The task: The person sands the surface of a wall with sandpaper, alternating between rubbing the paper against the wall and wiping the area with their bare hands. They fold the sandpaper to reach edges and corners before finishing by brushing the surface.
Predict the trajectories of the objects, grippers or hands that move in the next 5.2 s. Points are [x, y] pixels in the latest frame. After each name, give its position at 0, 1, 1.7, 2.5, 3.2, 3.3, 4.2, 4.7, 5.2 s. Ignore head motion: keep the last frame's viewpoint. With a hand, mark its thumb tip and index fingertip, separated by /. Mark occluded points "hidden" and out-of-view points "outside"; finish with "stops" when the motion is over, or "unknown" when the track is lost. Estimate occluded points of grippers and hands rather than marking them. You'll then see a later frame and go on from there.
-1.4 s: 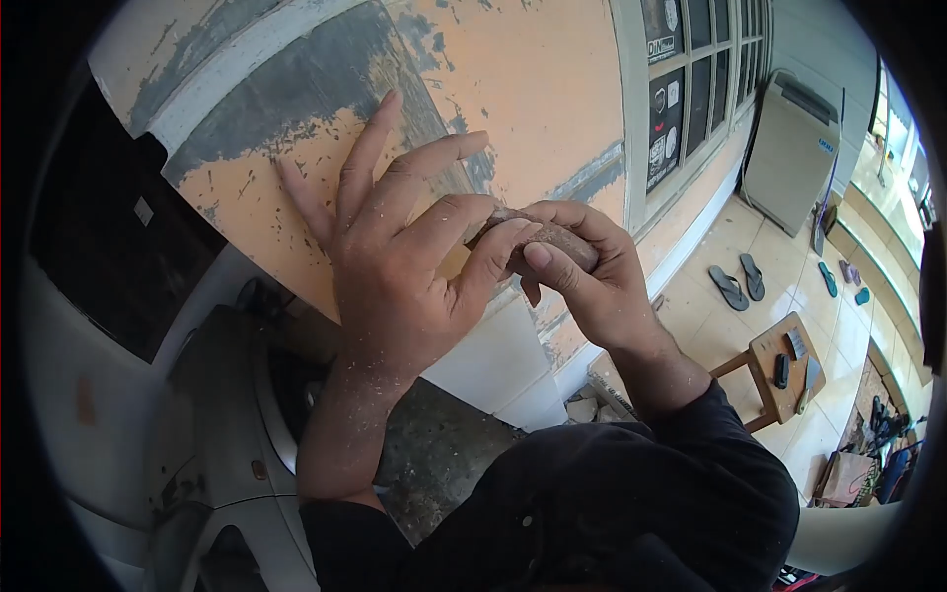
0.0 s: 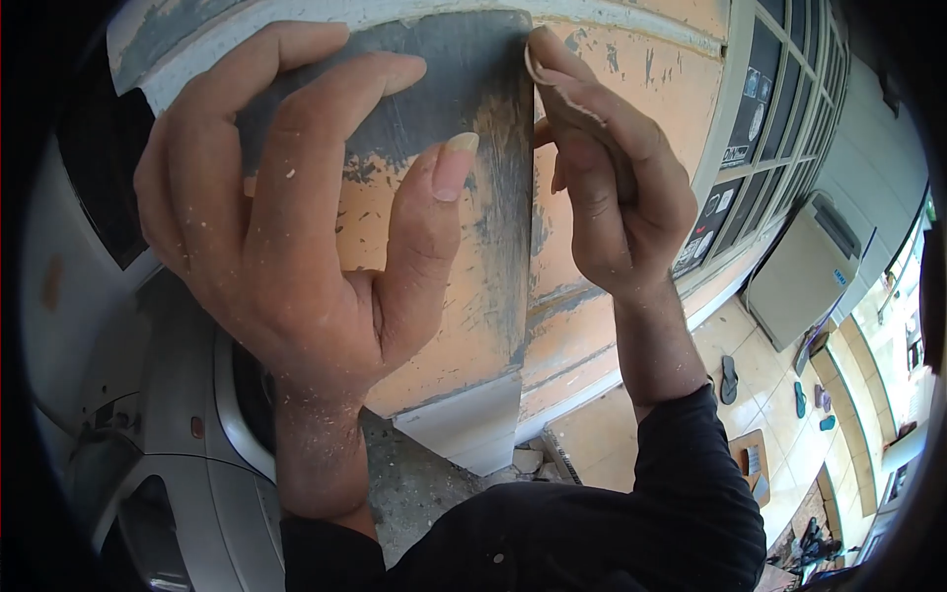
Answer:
folded piece of sandpaper: [580, 121] [525, 60] [493, 55] [533, 94] [680, 47] [558, 75] [613, 61] [576, 63] [562, 60]
left hand: [426, 151]/[385, 70] [415, 122]/[407, 30] [396, 139]/[379, 17] [384, 164]/[358, 55] [391, 166]/[368, 31] [391, 170]/[368, 34] [387, 170]/[373, 47] [394, 169]/[371, 44] [403, 169]/[374, 51]
right hand: [569, 145]/[548, 83] [563, 116]/[567, 99] [551, 109]/[554, 71] [581, 123]/[584, 100] [684, 93]/[693, 39] [595, 106]/[592, 76] [600, 79]/[577, 14] [544, 62]/[526, 19] [545, 78]/[511, 23]

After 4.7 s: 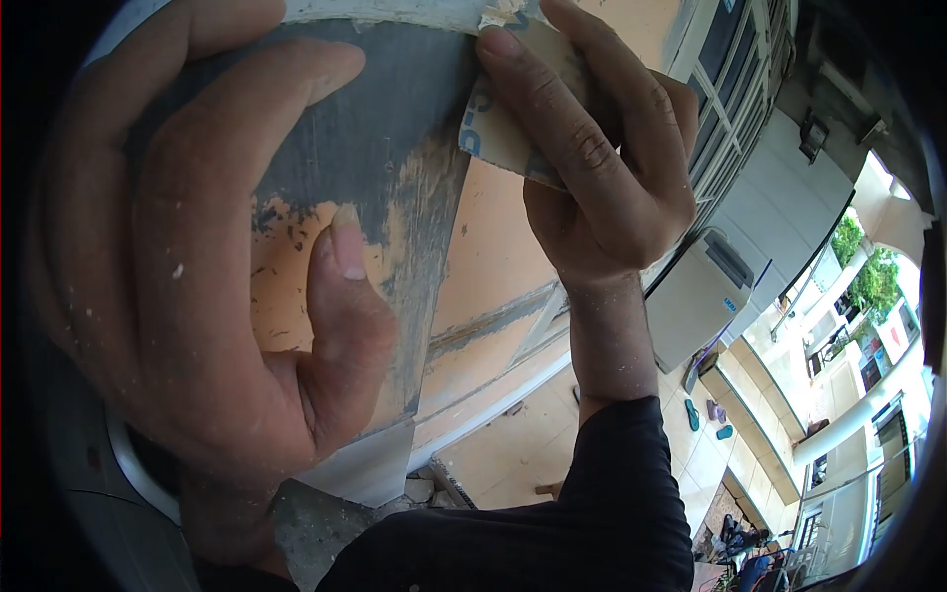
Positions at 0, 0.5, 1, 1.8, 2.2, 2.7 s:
folded piece of sandpaper: [530, 111] [512, 104] [510, 119] [563, 143] [505, 123] [535, 137]
left hand: [304, 224]/[310, 45] [316, 226]/[310, 55] [320, 228]/outside [347, 207]/[290, 17] [336, 200]/[324, 13] [443, 155]/outside
right hand: [489, 102]/[495, 52] [484, 119]/[472, 52] [482, 125]/[462, 74] [539, 181]/[524, 83] [447, 159]/[453, 78] [500, 112]/[445, 42]

